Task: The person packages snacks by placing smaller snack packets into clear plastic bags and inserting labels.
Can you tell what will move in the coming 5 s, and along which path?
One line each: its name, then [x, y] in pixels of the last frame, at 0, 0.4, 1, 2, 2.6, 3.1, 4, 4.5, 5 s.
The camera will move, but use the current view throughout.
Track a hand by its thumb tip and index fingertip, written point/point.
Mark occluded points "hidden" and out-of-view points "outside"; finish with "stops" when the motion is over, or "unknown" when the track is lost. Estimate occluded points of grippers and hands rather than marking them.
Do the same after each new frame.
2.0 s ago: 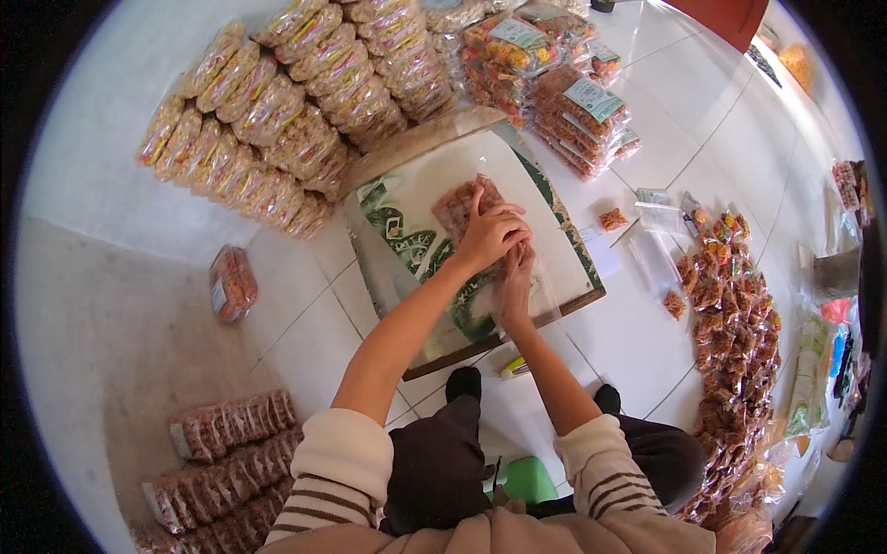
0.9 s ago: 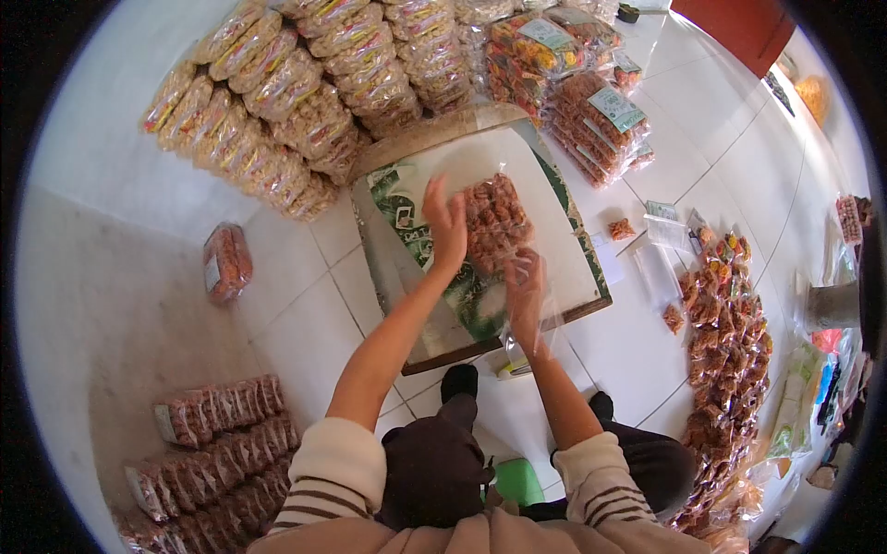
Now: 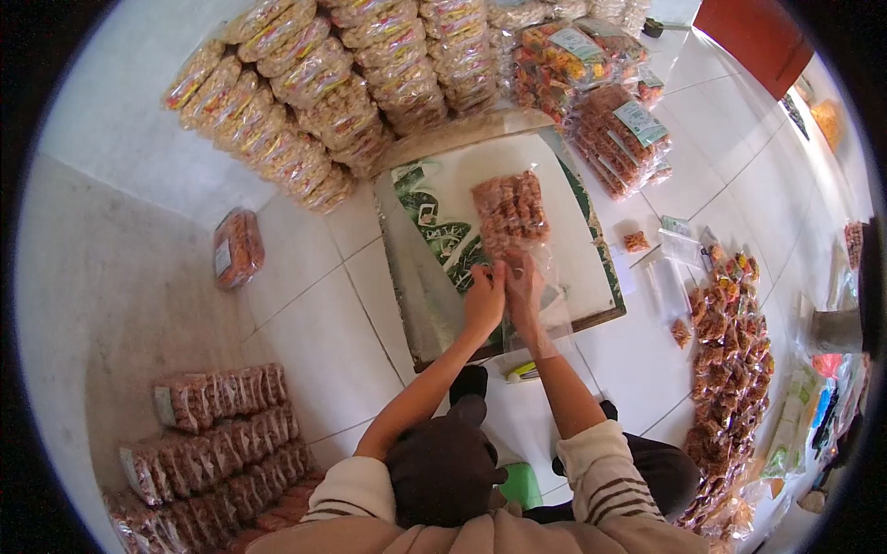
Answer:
bunch of small brown snack packets: hidden hidden hidden [696, 490] [692, 466] [768, 470] [722, 406] [674, 376] [617, 355]
left hand: [497, 268]/[483, 263] [501, 274]/[498, 276] [577, 291]/[557, 282] [701, 463]/[702, 453] [692, 467]/[692, 455] [771, 449]/[770, 442] [733, 414]/[726, 395] [680, 375]/[663, 352] [578, 351]/[562, 299]
right hand: [503, 261]/[509, 255] [499, 257]/[507, 251] [603, 403]/[603, 379] [701, 488]/[703, 482] [691, 475]/[709, 473] [765, 474]/[771, 471] [749, 431]/[766, 394] [678, 407]/[681, 368] [605, 375]/[636, 352]

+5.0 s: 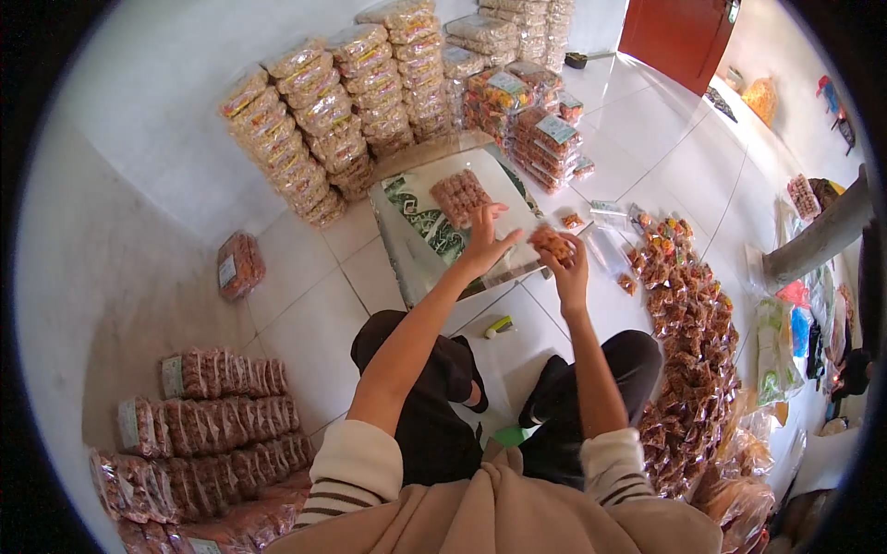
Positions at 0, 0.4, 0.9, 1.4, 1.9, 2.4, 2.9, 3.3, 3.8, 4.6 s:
bunch of small brown snack packets: [552, 245] [534, 300] [497, 255] [472, 234] [469, 225] [469, 232] stops
bunch of small brown snack packets: hidden hidden hidden hidden hidden hidden hidden [662, 411] [668, 388] [681, 310]
left hand: [519, 231]/[502, 207] [508, 273]/[508, 241] [486, 243]/[471, 223] [461, 222]/[452, 216] [467, 229]/[458, 211] [548, 210]/[534, 188] [660, 343]/[660, 339] [638, 388]/[645, 379] [668, 386]/[670, 382] [672, 300]/[669, 297]
right hand: [545, 252]/[562, 236] [532, 304]/[546, 294] [496, 263]/[506, 244] [469, 249]/[476, 224] [464, 241]/[470, 215] [552, 303]/[551, 285] [684, 397]/[684, 393] [657, 415]/[674, 409] [662, 391]/[675, 394] [680, 322]/[693, 306]

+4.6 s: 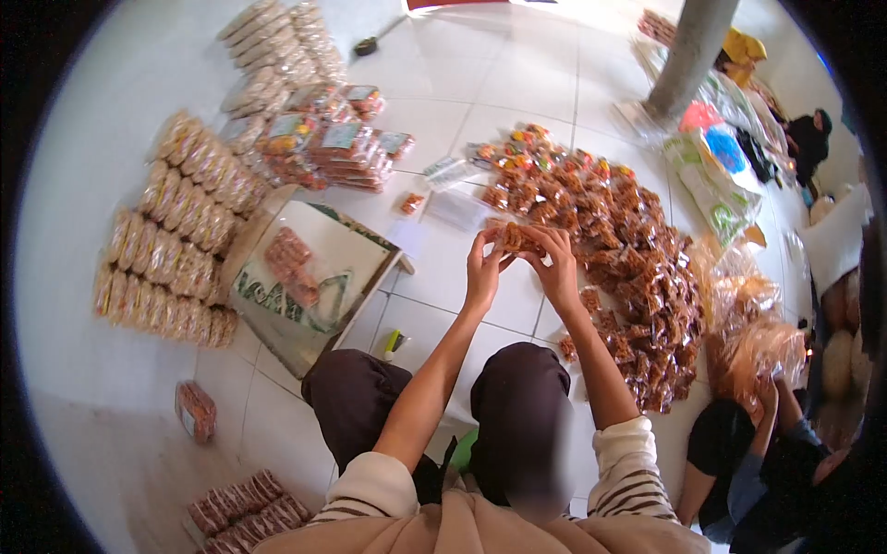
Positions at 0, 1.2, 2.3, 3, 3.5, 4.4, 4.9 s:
bunch of small brown snack packets: [517, 238] [372, 319] [334, 280] [342, 272] [357, 275] [314, 270] [326, 268]
left hand: [500, 235]/[501, 231] [333, 325]/[303, 309] [300, 262]/[298, 247] [324, 277]/[311, 262] [358, 302]/[321, 289] [343, 312]/[334, 289] [313, 261]/[306, 245]
right hand: [520, 255]/[526, 227] [369, 327]/[386, 309] [328, 285]/[338, 274] [341, 282]/[348, 259] [354, 285]/[364, 269] [318, 275]/[324, 254] [338, 279]/[326, 257]

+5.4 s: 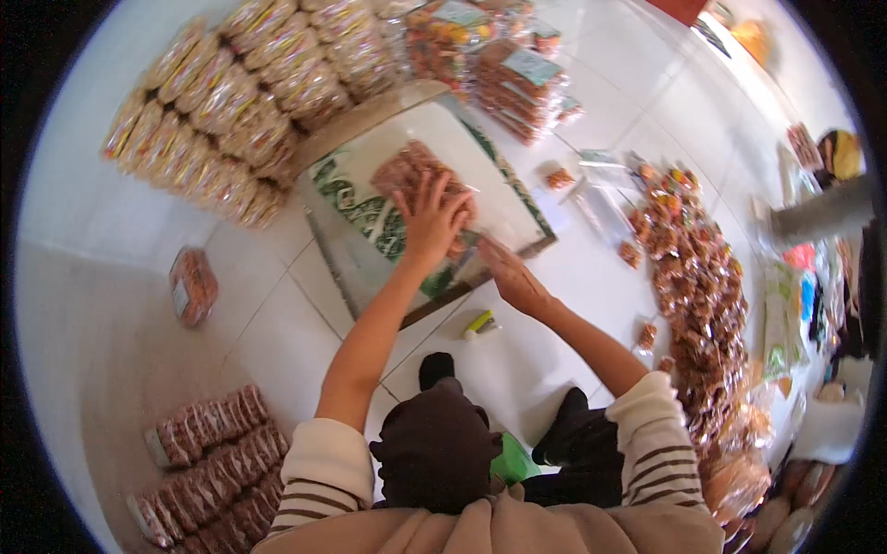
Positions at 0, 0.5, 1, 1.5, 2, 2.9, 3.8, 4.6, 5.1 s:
clear plastic bag of snack packets: [421, 186] [432, 197] [432, 197] [432, 197] [432, 197] [433, 215] [432, 215] [431, 234] [435, 232]
small brown snack packet: hidden [655, 339] [635, 322] [647, 280] [558, 272] [478, 305] [460, 278] [459, 280] hidden
left hand: [464, 214]/[468, 193] [636, 329]/[643, 315] [646, 327]/[638, 323] [646, 294]/[671, 269] [507, 315]/[481, 277] [463, 312]/[432, 283] [431, 275]/[430, 269] [432, 299]/[424, 288] [448, 293]/[425, 271]
right hand: [500, 266]/[478, 245] [687, 346]/[686, 343] [646, 337]/[648, 327] [665, 278]/[648, 276] [563, 294]/[572, 272] [483, 322]/[484, 303] [456, 296]/[449, 274] [443, 299]/[462, 277] [453, 293]/[462, 282]

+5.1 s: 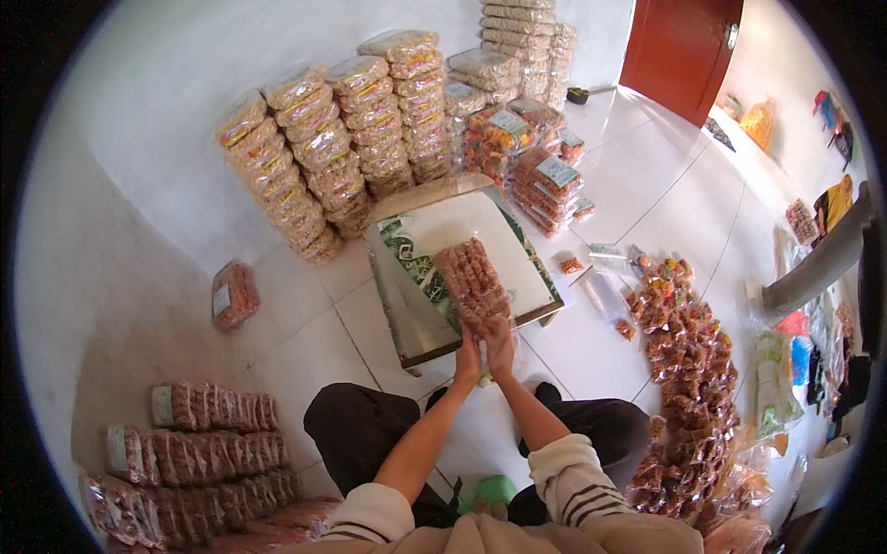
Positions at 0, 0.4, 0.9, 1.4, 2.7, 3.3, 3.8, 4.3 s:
left hand: [477, 332]/[461, 314] [462, 313]/[442, 298] [479, 299]/[449, 288] [473, 302]/[455, 293] [505, 284]/[510, 273] [500, 295]/[507, 279] [540, 329]/[537, 317] [606, 314]/[606, 308]
right hand: [483, 327]/[490, 320] [494, 326]/[498, 316] [494, 315]/[499, 304] [483, 326]/[492, 303] [485, 321]/[498, 298] [487, 323]/[498, 298] [610, 369]/[611, 358] [638, 338]/[639, 332]

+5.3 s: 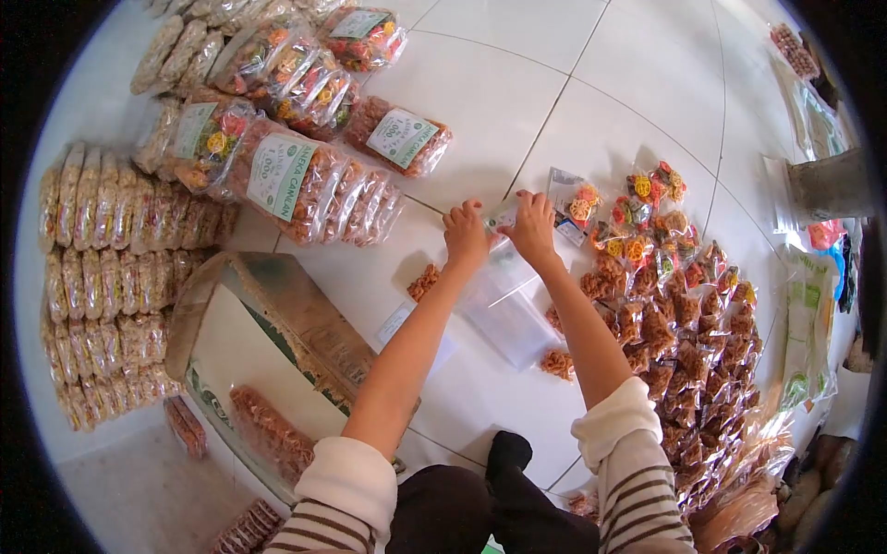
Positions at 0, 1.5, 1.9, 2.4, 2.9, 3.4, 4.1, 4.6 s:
clear plastic bag of snack packets: [274, 435] [274, 435] [274, 435] [274, 435] [274, 435] [274, 435] [277, 447] [287, 419]
stack of pale green labels: [502, 217] [524, 518] [518, 429] [500, 433] stops
single pale green label: hidden hidden hidden [517, 424] [340, 533] [428, 512] [358, 502] [336, 479]
left hand: [493, 235]/[477, 206] [499, 508]/[501, 499] [498, 415]/[492, 405] [500, 427]/[489, 416] [322, 534]/[313, 525] [375, 540]/[325, 536] [350, 542]/[333, 538] [271, 504]/[258, 479]
right hand: [503, 227]/[522, 191] [560, 492]/[583, 490] [544, 414]/[554, 413] [546, 423]/[551, 415] [357, 539]/[354, 526] [432, 525]/[442, 512] [372, 515]/[365, 503] [355, 494]/[350, 481]

